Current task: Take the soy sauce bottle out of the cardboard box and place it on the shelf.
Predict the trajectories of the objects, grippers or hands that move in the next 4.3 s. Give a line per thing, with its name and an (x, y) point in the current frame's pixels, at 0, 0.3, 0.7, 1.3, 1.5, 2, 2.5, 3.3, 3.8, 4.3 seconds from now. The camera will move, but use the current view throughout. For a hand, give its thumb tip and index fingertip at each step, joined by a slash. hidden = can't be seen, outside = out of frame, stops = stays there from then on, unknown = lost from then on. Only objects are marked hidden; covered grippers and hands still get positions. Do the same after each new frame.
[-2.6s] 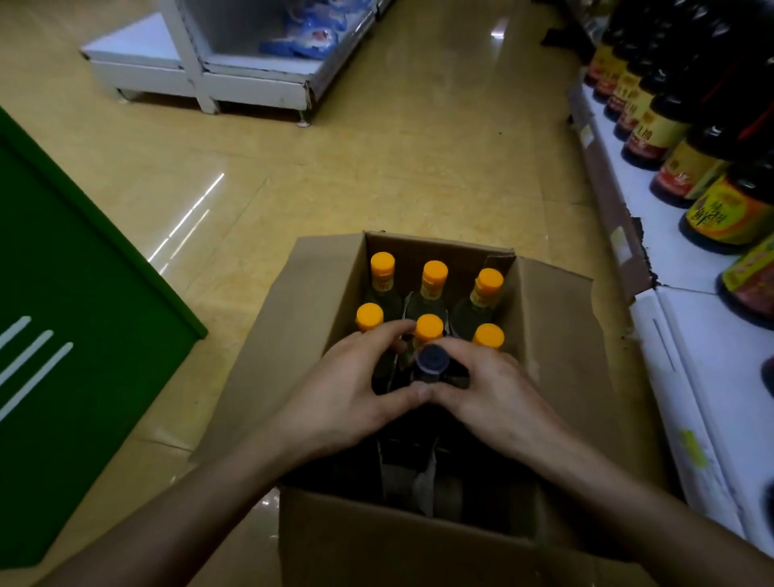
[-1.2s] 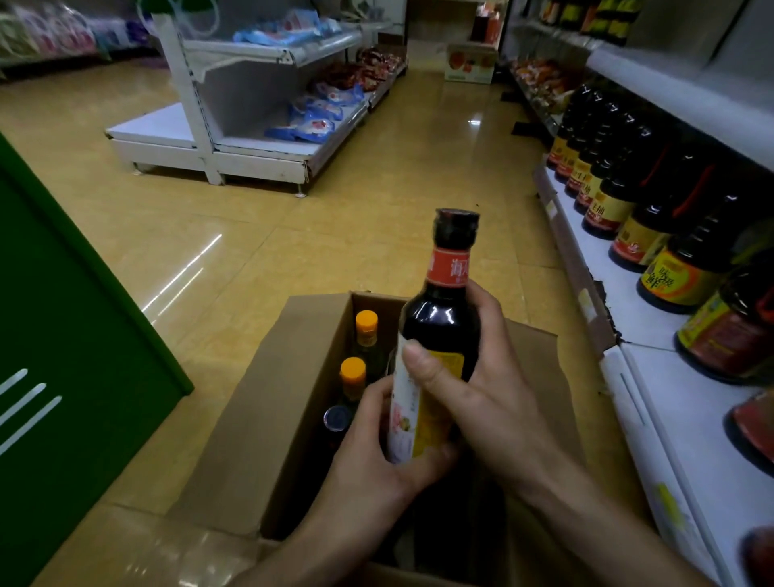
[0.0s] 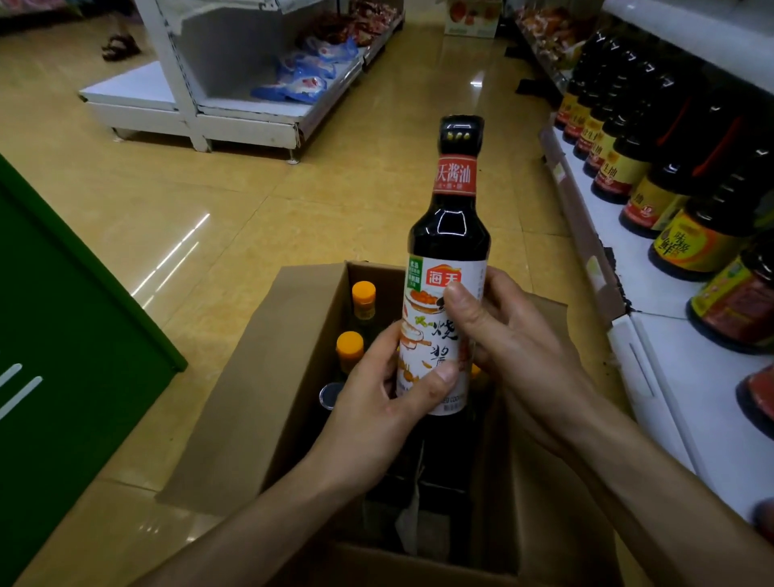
dark soy sauce bottle with white label: (443, 290) (449, 270) outside hidden hidden hidden hidden hidden hidden hidden
left hand: (448, 371)/(441, 320) (449, 365)/(433, 313) (512, 230)/(459, 194) unknown
right hand: (447, 295)/(441, 267) (459, 289)/(448, 265) (550, 33)/(497, 79) unknown

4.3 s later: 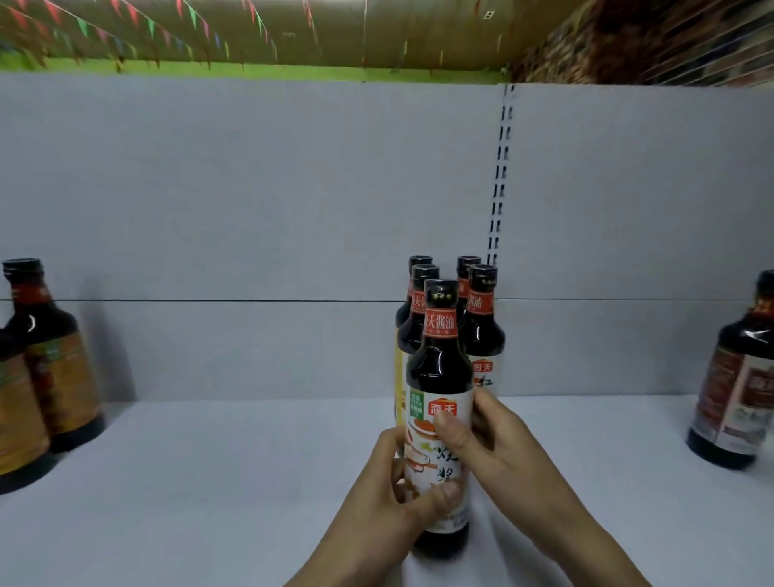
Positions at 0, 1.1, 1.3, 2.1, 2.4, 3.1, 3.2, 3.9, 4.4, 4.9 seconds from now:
dark soy sauce bottle with white label: (439, 420) (495, 400) (495, 397) (497, 396) (498, 397) (498, 387) (498, 387) hidden hidden hidden
left hand: (457, 495)/(435, 435) (513, 462)/(483, 406) (519, 456)/(481, 403) (519, 457)/(484, 403) (506, 449)/(477, 404) (420, 432)/(398, 393) (382, 429)/(357, 389) unknown
right hand: (437, 418)/(428, 393) (495, 411)/(492, 371) (502, 408)/(502, 364) (500, 408)/(506, 365) (505, 409)/(521, 365) (422, 432)/(415, 401) (388, 433)/(381, 398) outside unknown

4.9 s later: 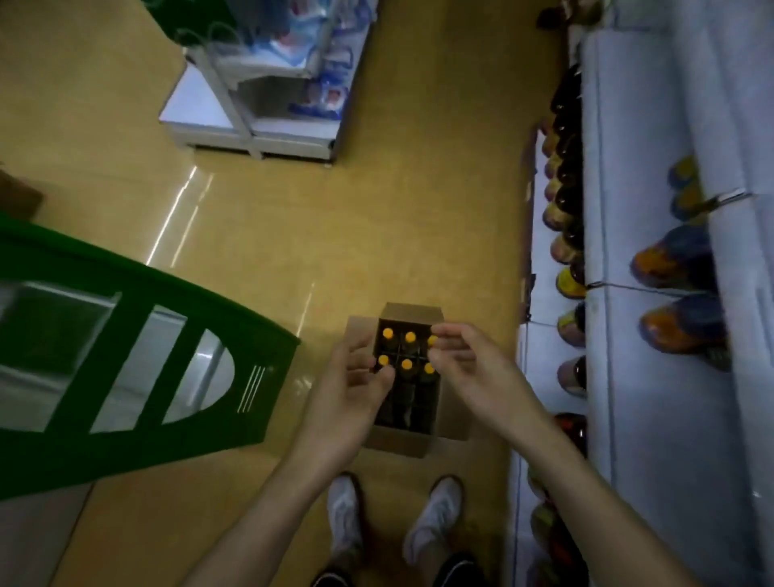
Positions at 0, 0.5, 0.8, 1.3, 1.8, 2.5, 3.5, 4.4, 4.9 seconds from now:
dark soy sauce bottle with white label: (377, 392) (377, 392) (377, 392) (377, 392) (380, 398) (383, 406) (386, 384) (388, 362) (353, 342)
left hand: (386, 366)/(375, 334) (387, 395)/(378, 375) (383, 394)/(379, 373) (385, 390)/(386, 368) (387, 402)/(379, 370) (394, 408)/(393, 382) (398, 401)/(389, 373) (396, 397)/(395, 359) (374, 405)/(378, 351)
right hand: (432, 350)/(431, 328) (400, 393)/(403, 381) (388, 398)/(388, 380) (383, 391)/(377, 371) (378, 386)/(375, 377) (389, 382)/(380, 371) (386, 387)/(387, 359) (394, 368)/(395, 338) (370, 357)/(375, 305)

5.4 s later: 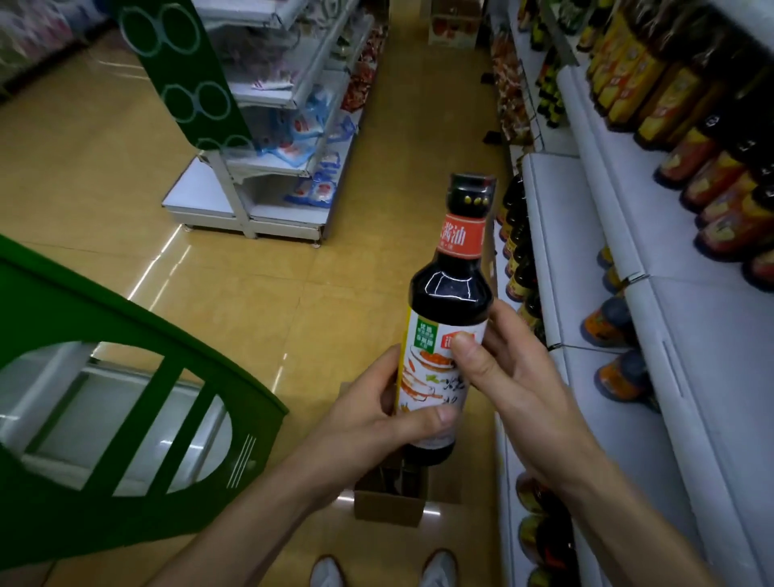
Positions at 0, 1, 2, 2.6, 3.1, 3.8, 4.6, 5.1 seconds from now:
dark soy sauce bottle with white label: (444, 329) outside hidden hidden hidden hidden hidden hidden
left hand: (448, 417)/(442, 359) outside unknown

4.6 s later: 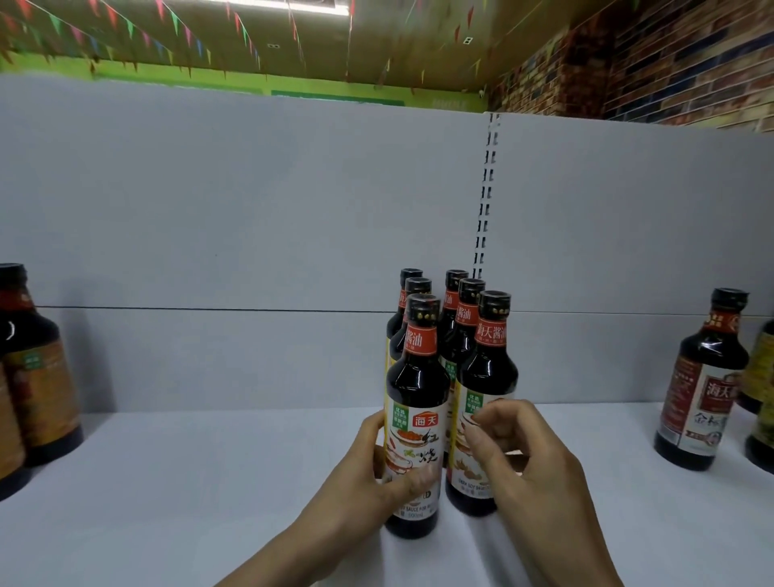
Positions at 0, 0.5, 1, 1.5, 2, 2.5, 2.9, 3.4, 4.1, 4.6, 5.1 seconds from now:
left hand: (435, 459)/(411, 409) (442, 441)/(415, 404) (443, 441)/(408, 403) (441, 439)/(407, 402) (442, 441)/(411, 403) (440, 442)/(412, 401) (440, 446)/(412, 406) (413, 439)/(372, 384) outside unknown
right hand: (465, 434)/(473, 428) (484, 433)/(512, 410) (485, 431)/(499, 402) (485, 430)/(499, 402) (488, 430)/(494, 398) (491, 429)/(494, 397) (489, 435)/(492, 396) (475, 438)/(477, 422) outside unknown

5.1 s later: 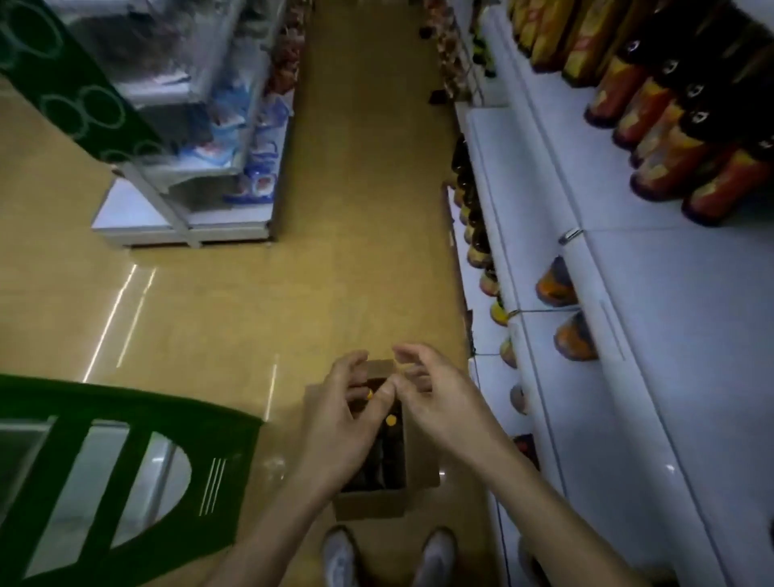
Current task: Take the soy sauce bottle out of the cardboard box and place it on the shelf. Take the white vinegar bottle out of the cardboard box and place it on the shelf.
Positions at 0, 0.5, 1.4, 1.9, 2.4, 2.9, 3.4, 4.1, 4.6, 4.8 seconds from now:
clear white vinegar bottle with orange cap: (392, 433) (392, 433) (388, 430) (388, 431) (381, 443) (380, 441) (382, 426) (382, 404) stops
left hand: (390, 382)/(372, 348) (363, 435)/(356, 412) (375, 427)/(379, 406) (381, 424)/(383, 402) (386, 436)/(384, 400) (392, 448)/(388, 417) (388, 447)/(390, 423) (389, 426)/(388, 402) (385, 431)/(382, 411) (382, 433)/(380, 408)
right hand: (391, 373)/(393, 341) (382, 419)/(383, 400) (392, 423)/(383, 410) (387, 426)/(384, 413) (383, 425)/(384, 408) (374, 440)/(379, 405) (380, 436)/(384, 405) (381, 410)/(379, 393) (376, 415)/(379, 395) (375, 415)/(377, 394)

